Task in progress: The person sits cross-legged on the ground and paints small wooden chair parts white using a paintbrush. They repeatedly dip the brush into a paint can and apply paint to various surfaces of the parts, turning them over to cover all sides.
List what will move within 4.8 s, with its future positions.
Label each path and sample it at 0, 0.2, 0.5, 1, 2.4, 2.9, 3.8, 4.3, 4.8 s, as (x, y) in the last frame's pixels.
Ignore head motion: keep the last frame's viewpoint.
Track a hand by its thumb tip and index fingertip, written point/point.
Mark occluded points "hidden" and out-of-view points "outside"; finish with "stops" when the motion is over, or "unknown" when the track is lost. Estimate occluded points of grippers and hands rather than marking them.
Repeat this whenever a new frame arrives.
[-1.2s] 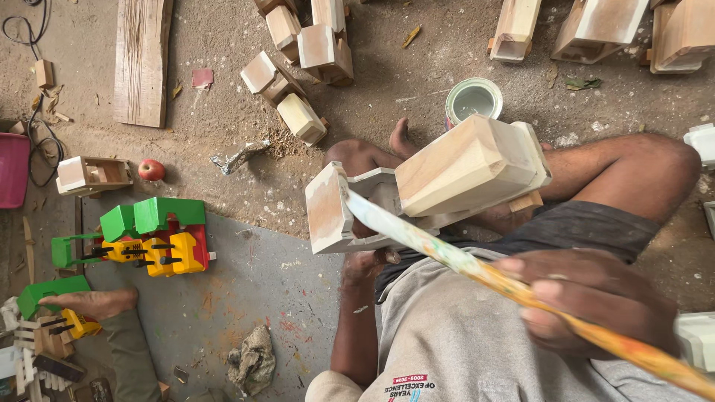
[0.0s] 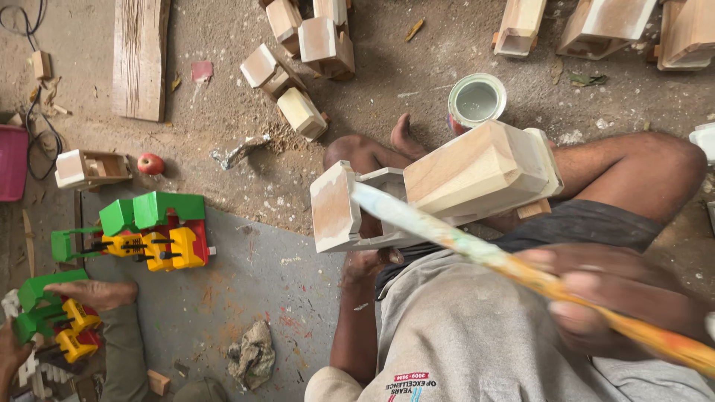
wooden toy vehicle body: (438, 189) (438, 187) (436, 183) (423, 222) (439, 275) (444, 275) (446, 267) (460, 261) (471, 261)
yellow-handled paintbrush: (525, 274) (513, 320) (535, 275) (644, 169) (540, 176) (529, 182) (541, 175) (565, 173) (589, 153)
left hand: (384, 257)/(372, 198) (386, 253)/(376, 203) (396, 254)/(376, 193) (372, 262)/(368, 185) (373, 273)/(397, 196) (377, 228)/(403, 196) (379, 269)/(400, 190) (379, 245)/(407, 190) (397, 274)/(400, 194)
right hand: (545, 320)/(567, 297) (556, 345)/(576, 322) (594, 306)/(603, 288) outside (577, 177)/(581, 164) (572, 184)/(584, 171) (582, 181)/(591, 170) (616, 179)/(630, 160) (625, 142)/(637, 129)

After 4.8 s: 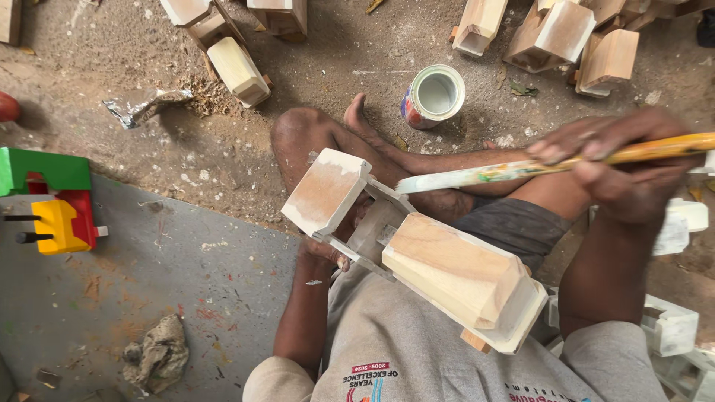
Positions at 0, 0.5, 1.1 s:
wooden toy vehicle body: (419, 252) (432, 245) (445, 234)
yellow-handled paintbrush: (553, 163) (551, 161) (576, 178)
left hand: (345, 265)/(350, 179) (351, 263)/(369, 194) (363, 259)/(371, 192)
right hand: (587, 157)/(597, 147) (592, 165)/(603, 156) (624, 194)/(627, 175)

